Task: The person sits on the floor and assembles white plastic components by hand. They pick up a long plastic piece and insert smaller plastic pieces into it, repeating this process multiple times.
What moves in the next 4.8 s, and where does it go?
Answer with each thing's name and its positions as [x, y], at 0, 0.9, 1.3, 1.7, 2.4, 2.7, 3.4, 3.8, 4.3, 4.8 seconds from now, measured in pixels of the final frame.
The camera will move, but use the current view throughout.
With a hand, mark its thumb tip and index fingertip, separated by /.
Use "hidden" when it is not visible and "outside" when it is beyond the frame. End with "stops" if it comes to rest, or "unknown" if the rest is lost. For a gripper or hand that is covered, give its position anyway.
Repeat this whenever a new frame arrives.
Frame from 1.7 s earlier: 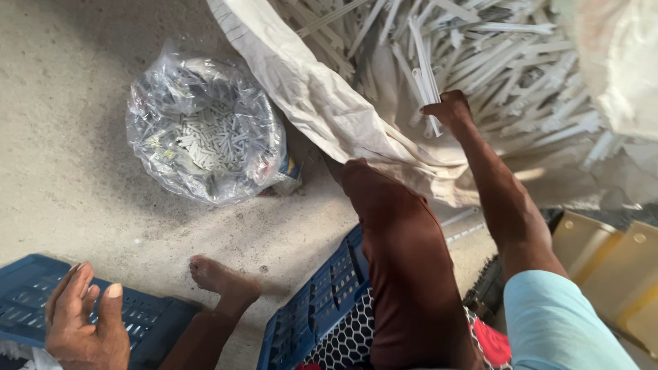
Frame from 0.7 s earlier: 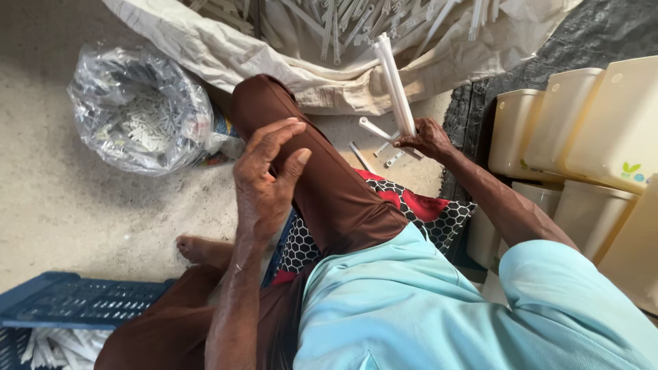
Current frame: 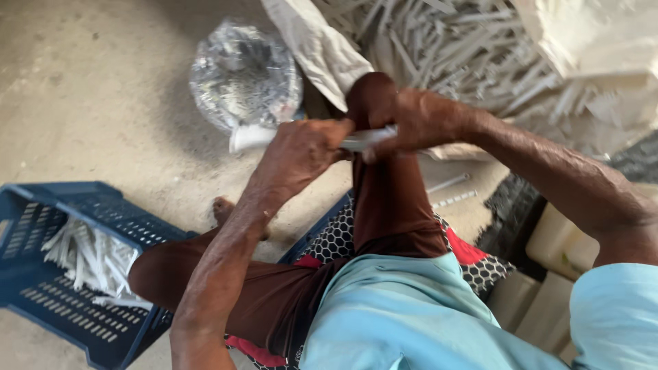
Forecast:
long white plastic lever: [314, 138] [191, 127] [196, 119] [199, 118] [206, 127] [204, 128] [186, 129] [190, 125] [205, 131] [203, 132]
long white plastic lever: [314, 138] [183, 138] [185, 130] [190, 129] [190, 136] [191, 136] [195, 127] [178, 131] [194, 136] [194, 133]
small white plastic pin: hidden [232, 75] [232, 69] [236, 58] [219, 66] [219, 71] [220, 61] [218, 58] [216, 73] [220, 77]
left hand: [349, 157]/[344, 137] [187, 121]/[189, 117] [191, 115]/[195, 113] [196, 114]/[199, 114] [200, 121]/[207, 128] [203, 122]/[208, 130] [197, 118]/[188, 106] [189, 118]/[185, 119] [204, 122]/[207, 121] [205, 119]/[207, 120]
right hand: [376, 155]/[393, 138] [234, 78]/[224, 66] [226, 54]/[219, 63] [225, 40]/[234, 50] [224, 58]/[222, 54] [224, 63]/[222, 61] [225, 54]/[223, 49] [221, 51]/[220, 47] [218, 64]/[215, 61] [221, 68]/[218, 64]

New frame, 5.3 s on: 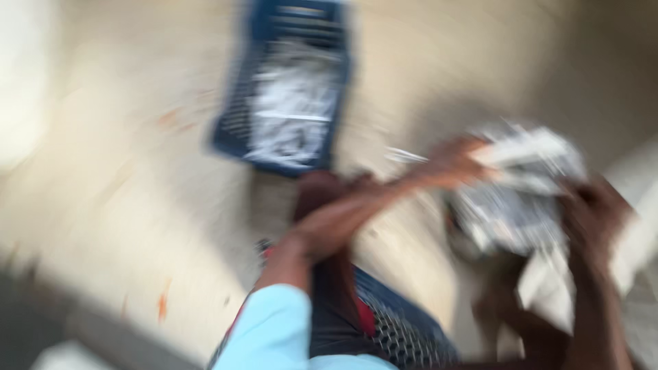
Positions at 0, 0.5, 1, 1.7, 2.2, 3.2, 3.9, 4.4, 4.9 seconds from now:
long white plastic lever: [483, 173] hidden hidden hidden [472, 172] [492, 159] [500, 162] stops
long white plastic lever: [481, 156] hidden hidden [402, 229] [473, 159] [495, 150] stops
small white plastic pin: hidden hidden hidden hidden [553, 176] [573, 178] [583, 185] [577, 187] [576, 188]
left hand: [493, 175]/[493, 154] [442, 285]/[452, 270] [374, 280]/[376, 278] [411, 240]/[408, 222] [502, 171]/[494, 166] [521, 164]/[517, 156] [529, 168]/[518, 160] stops
right hand: [561, 187]/[563, 199] [403, 249]/[406, 255] [350, 247]/[351, 249] [448, 187]/[442, 185] [574, 168]/[571, 199] [599, 174]/[585, 205] [614, 180]/[587, 200] [604, 177]/[578, 196] [594, 183]/[576, 203]

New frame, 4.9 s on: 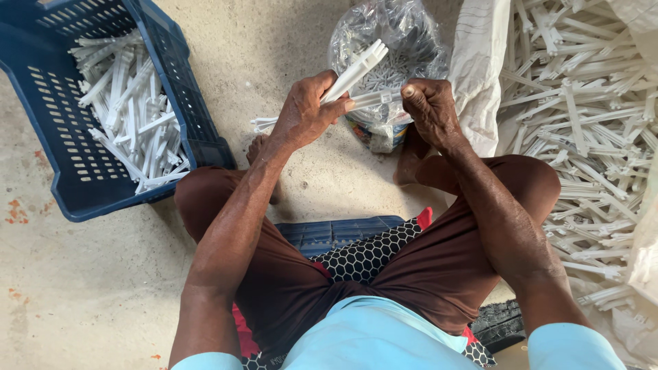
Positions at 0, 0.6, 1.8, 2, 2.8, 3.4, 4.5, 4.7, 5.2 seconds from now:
long white plastic lever: [329, 111] [328, 111] [325, 114] [321, 113] [320, 111] [319, 111] [316, 108] [317, 108] [310, 98]
long white plastic lever: [323, 102] [321, 102] [325, 104] [327, 103] [325, 101] [325, 100] [327, 100] [330, 100] [325, 84]
left hand: [353, 102]/[343, 99] [353, 103]/[340, 100] [355, 104]/[341, 101] [355, 104]/[340, 99] [354, 104]/[338, 99] [355, 101]/[338, 99] [351, 99]/[338, 93] [352, 100]/[339, 94] [346, 83]/[330, 74]
right hand: [405, 87]/[406, 108] [418, 82]/[412, 100] [403, 82]/[410, 85] [398, 80]/[404, 96] [394, 80]/[403, 105] [396, 81]/[404, 107] [397, 81]/[398, 98] [398, 74]/[400, 103] [407, 77]/[412, 99]

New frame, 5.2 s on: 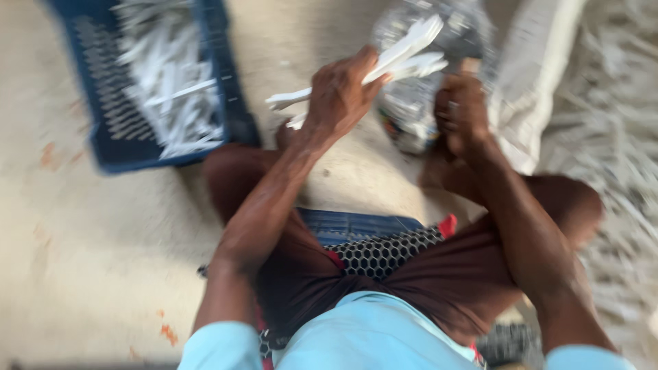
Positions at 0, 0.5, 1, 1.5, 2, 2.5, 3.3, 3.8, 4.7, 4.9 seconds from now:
long white plastic lever: [357, 82] [271, 71] [178, 59] stops
long white plastic lever: [367, 72] outside [346, 76] [355, 86] [359, 94] [357, 93] stops
small white plastic pin: hidden hidden [445, 73] [439, 67] [427, 73] [428, 74] [429, 77] [431, 76] [430, 79] [431, 81]
left hand: [388, 73]/[374, 62] outside [368, 62]/[365, 77] [373, 69]/[366, 83] [381, 81]/[372, 95] [380, 84]/[375, 89] [386, 87]/[379, 90] stops
right hand: [450, 75]/[452, 98] [456, 99]/[464, 84] [447, 74]/[439, 71] [446, 66]/[449, 68] [437, 74]/[441, 70] [431, 75]/[435, 66] [439, 65]/[440, 81] [449, 69]/[446, 80] [443, 71]/[439, 90] [444, 71]/[438, 95]

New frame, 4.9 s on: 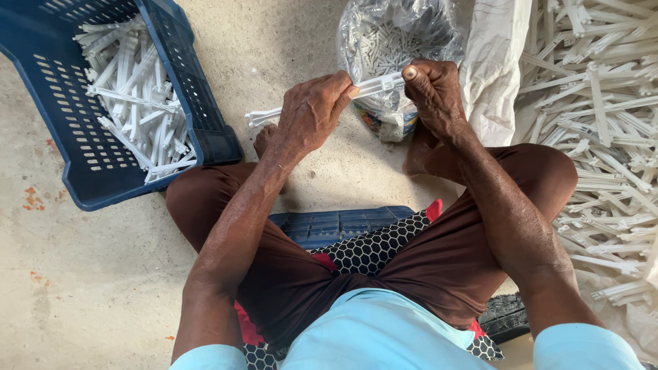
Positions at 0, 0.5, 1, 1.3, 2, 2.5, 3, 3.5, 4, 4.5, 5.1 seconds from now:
right hand: [408, 70]/[409, 92] [409, 68]/[409, 93] [412, 66]/[411, 88] [416, 69]/[419, 79] [407, 74]/[415, 86] [414, 71]/[418, 79] [418, 69]/[416, 87] [410, 72]/[414, 97] [410, 70]/[417, 88] [412, 63]/[415, 95] [406, 68]/[414, 84]

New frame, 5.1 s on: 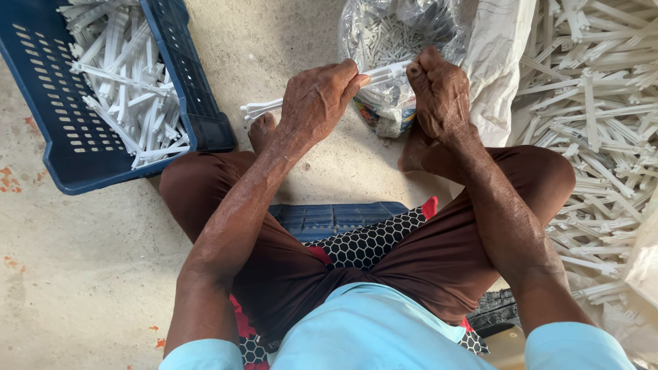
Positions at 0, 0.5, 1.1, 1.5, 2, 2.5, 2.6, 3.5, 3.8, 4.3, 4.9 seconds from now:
long white plastic lever: [327, 90] [324, 88] [163, 60] hidden hidden hidden hidden hidden hidden hidden hidden
long white plastic lever: hidden hidden hidden hidden hidden [536, 189] [536, 195] [505, 268] [550, 251] [364, 130] [314, 87]
small white plastic pin: hidden hidden hidden hidden hidden hidden hidden hidden hidden [472, 139] [427, 64]
left hand: [365, 81]/[348, 87] [367, 82]/[351, 82] [166, 14]/outside [238, 84]/[221, 52] [293, 74]/[286, 56] [286, 76]/[277, 57] [304, 78]/[296, 57] [383, 158]/[384, 116] [403, 186]/[414, 146] [379, 140]/[380, 121] [337, 88]/[334, 74]
right hand: [413, 65]/[419, 82] [415, 59]/[416, 89] [456, 68]/[461, 72] [556, 70]/[521, 93] [520, 192]/[524, 197] [497, 201]/[502, 207] [508, 205]/[505, 208] [493, 316]/[488, 300] [515, 302]/[514, 292] [484, 122]/[468, 114] [429, 63]/[427, 58]

